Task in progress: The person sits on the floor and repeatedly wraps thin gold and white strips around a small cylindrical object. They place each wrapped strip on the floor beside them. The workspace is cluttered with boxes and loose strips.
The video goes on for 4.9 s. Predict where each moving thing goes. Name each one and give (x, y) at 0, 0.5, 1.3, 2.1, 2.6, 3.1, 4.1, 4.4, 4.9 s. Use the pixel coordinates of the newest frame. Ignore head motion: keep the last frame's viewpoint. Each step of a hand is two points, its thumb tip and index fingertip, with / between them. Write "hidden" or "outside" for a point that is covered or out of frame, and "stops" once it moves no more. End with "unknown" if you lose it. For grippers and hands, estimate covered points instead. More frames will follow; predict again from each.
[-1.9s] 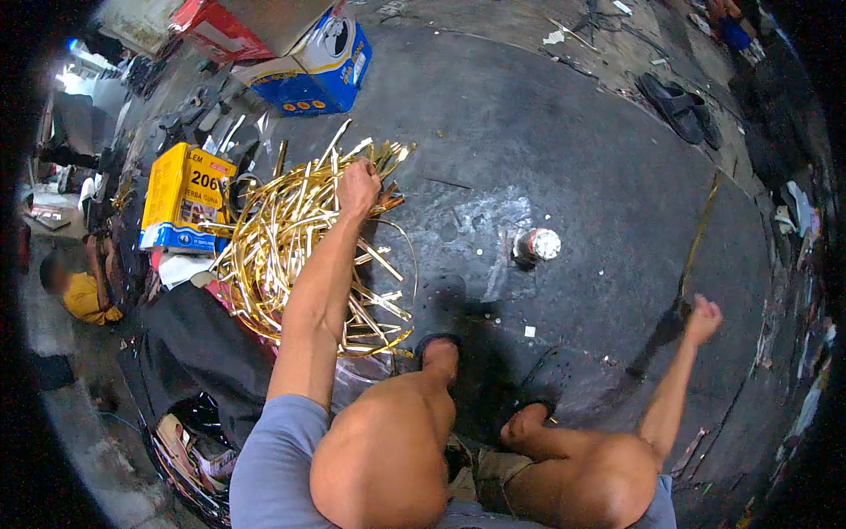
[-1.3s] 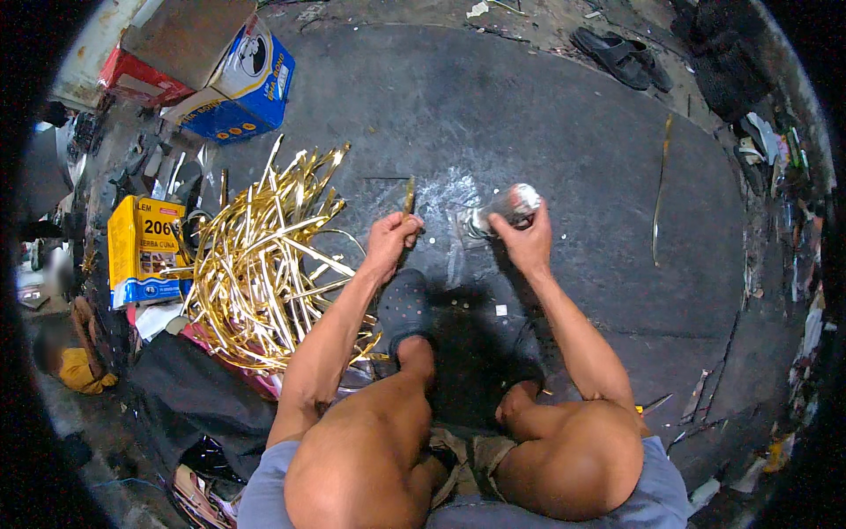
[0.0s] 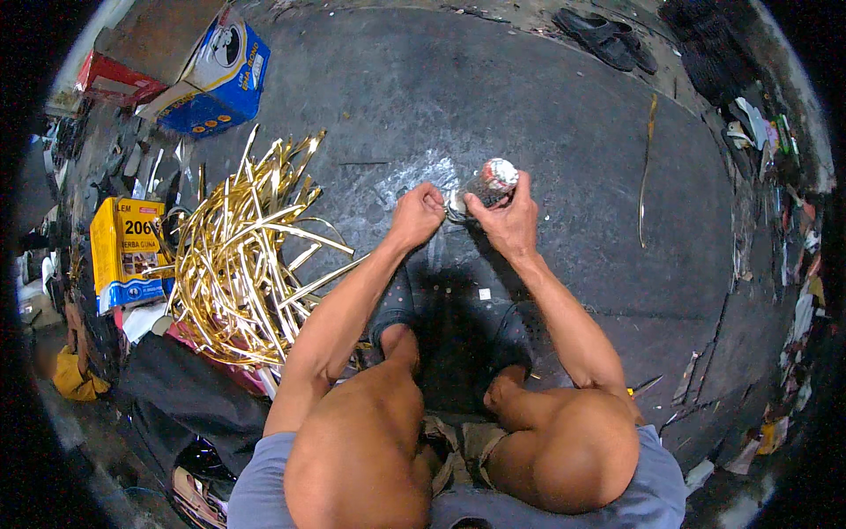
small cylindrical glue bottle: (492, 183) (459, 201) (459, 195) (447, 202) (485, 185) (487, 191) (456, 205) stops
thin gold strip: (346, 268) (351, 273) (576, 160) (622, 154) stops
thin gold strip: hidden hidden hidden (341, 244) (417, 199) (437, 238) (373, 264) (357, 267) (518, 189)
left hand: (440, 207)/(438, 203) (463, 223)/(456, 177) (454, 213)/(450, 184) (307, 244)/(301, 235) (399, 220)/(402, 212) (426, 238)/(438, 225) (456, 219)/(455, 181) stops
right hand: (469, 195)/(500, 176) (468, 221)/(476, 187) (698, 134)/(698, 126) (612, 229)/(625, 233) (465, 201)/(489, 180) (468, 208)/(496, 190) (459, 222)/(473, 192) (481, 201)/(490, 189) (570, 175)/(583, 165)

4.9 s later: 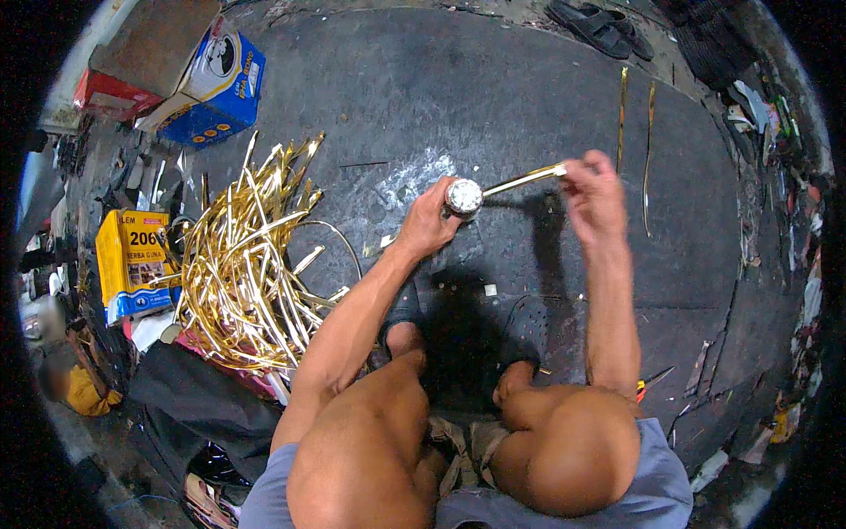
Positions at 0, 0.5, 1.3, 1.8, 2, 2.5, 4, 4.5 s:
small cylindrical glue bottle: (463, 198) (462, 202) (462, 202) (472, 182) (490, 182) (465, 191) (472, 199) (472, 199)
thin gold strip: (518, 181) (598, 51) (578, 121) stops
thin gold strip: hidden hidden (353, 248) (409, 258) (412, 254) (363, 259) (617, 66) (545, 107)
left hand: (463, 212)/(460, 183) (445, 210)/(451, 175) (346, 219)/(342, 218) (426, 227)/(439, 208) (425, 232)/(438, 219) (436, 208)/(434, 201) (391, 178)/(382, 150) (289, 194)/(282, 193)
right hand: (570, 165)/(584, 155) (716, 3)/outside (482, 226)/(507, 200) (450, 199)/(481, 171) (474, 196)/(506, 178) (454, 213)/(478, 179) unknown

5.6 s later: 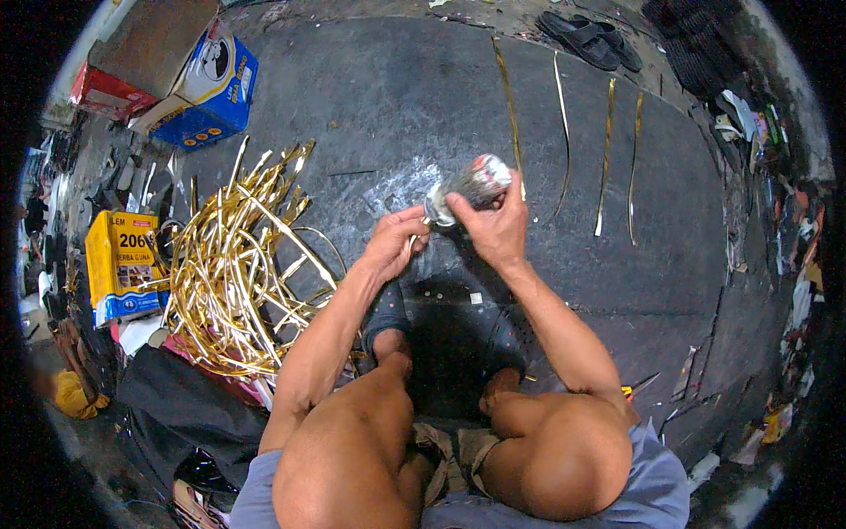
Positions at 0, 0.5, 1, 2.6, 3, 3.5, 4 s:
small cylindrical glue bottle: (473, 186) (487, 187) (460, 194) (463, 205) (446, 212) (446, 212) (483, 182)
thin gold strip: (411, 241) (428, 218) (425, 219) outside outside (531, 124) (530, 119)
thin gold strip: hidden hidden hidden hidden (259, 205) (310, 180) (417, 209)
left hand: (426, 230)/(435, 207) (418, 227)/(421, 223) (422, 222)/(420, 220) (446, 220)/(449, 186) (272, 200)/(252, 212) (315, 178)/(317, 171) (413, 219)/(418, 205)
right hand: (458, 195)/(491, 171) (471, 196)/(502, 175) (445, 210)/(476, 177) outside (676, 35)/(672, 29) (536, 208)/(545, 209) (457, 196)/(483, 173)

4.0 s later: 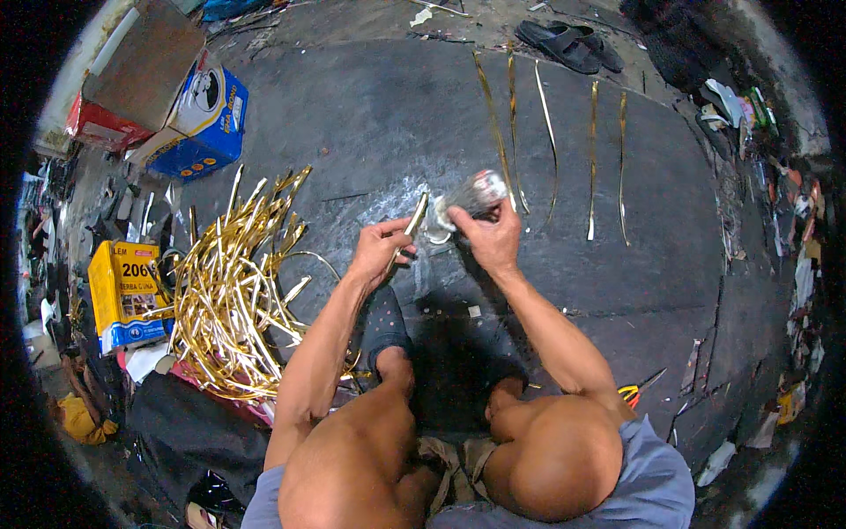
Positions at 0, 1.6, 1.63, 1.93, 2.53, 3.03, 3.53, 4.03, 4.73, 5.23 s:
small cylindrical glue bottle: (473, 197) (436, 228) (435, 225) (445, 218) (426, 227) (468, 225) (468, 225) (451, 216) (512, 207) (436, 220)
thin gold strip: (411, 227) (351, 291) (350, 292) (363, 278) (530, 173) (671, 49) (674, 195) stops
thin gold strip: hidden hidden hidden hidden hidden hidden (258, 244) (373, 206) (436, 232) (339, 269)
left hand: (407, 238)/(412, 224) (441, 248)/(431, 209) (442, 248)/(431, 210) (453, 240)/(439, 203) (444, 240)/(436, 213) (330, 235)/(309, 216) (262, 245)/(262, 246) (363, 226)/(364, 216) (421, 246)/(424, 236) (418, 238)/(417, 219)
right hand: (447, 212)/(471, 188) (441, 250)/(451, 214) (445, 251)/(451, 215) (464, 215)/(465, 208) (633, 132)/(620, 121) (765, 62)/(760, 57) (643, 257)/(639, 259) (427, 236)/(442, 205) (500, 211)/(521, 205) (430, 243)/(447, 207)

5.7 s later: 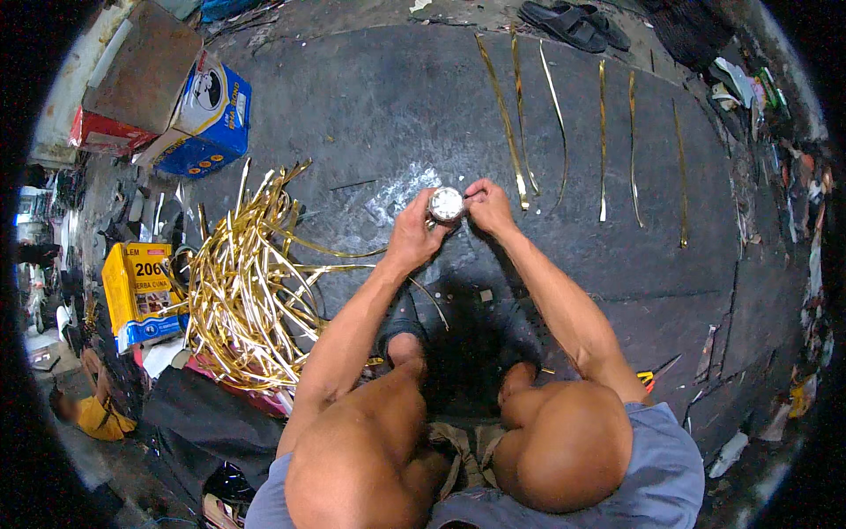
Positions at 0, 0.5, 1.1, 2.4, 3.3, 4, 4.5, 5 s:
small cylindrical glue bottle: (446, 205) (433, 209) (426, 215) (449, 196) (434, 210) (435, 207) (445, 211) (445, 216)
thin gold strip: (360, 254) (539, 154) (724, 86) (667, 164) stops
thin gold strip: (364, 266) (364, 266) (381, 274) (394, 262) (344, 260) (355, 255) (487, 194) (662, 26)
left hand: (449, 227)/(438, 188) (430, 230)/(421, 192) (421, 309)/(433, 300) (410, 242)/(415, 220) (416, 230)/(414, 201) (440, 226)/(427, 194) (439, 228)/(437, 195) (411, 219)/(395, 182)
right hand: (462, 205)/(469, 187) (654, 112)/(639, 98) (743, 135)/(741, 129) (435, 210)/(464, 178) (428, 231)/(448, 191) (454, 206)/(461, 197) (548, 174)/(544, 174) (762, 80)/(753, 82)

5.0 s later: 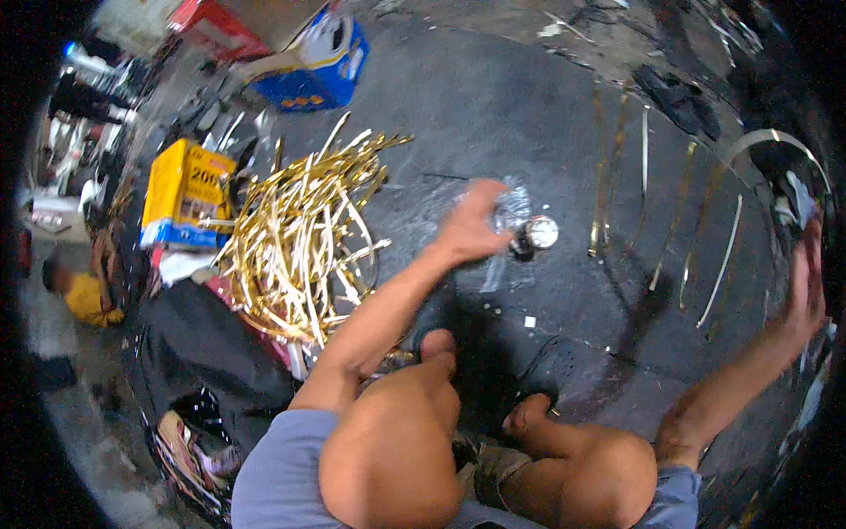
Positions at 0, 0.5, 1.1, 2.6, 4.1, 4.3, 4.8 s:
small cylindrical glue bottle: (537, 234) (537, 234) (537, 234) (579, 221) (535, 237) stops
thin gold strip: (764, 135) (770, 144) (742, 266) (722, 237) stops
thin gold strip: hidden (315, 181) (475, 166) (506, 236) (704, 231) (733, 83) (606, 51)
left hand: (504, 228)/(502, 190) (319, 181)/(323, 186) (460, 182)/(460, 175) (488, 239)/(489, 239) (532, 250)/(539, 226) (492, 252)/(494, 208) (353, 266)/(353, 255)

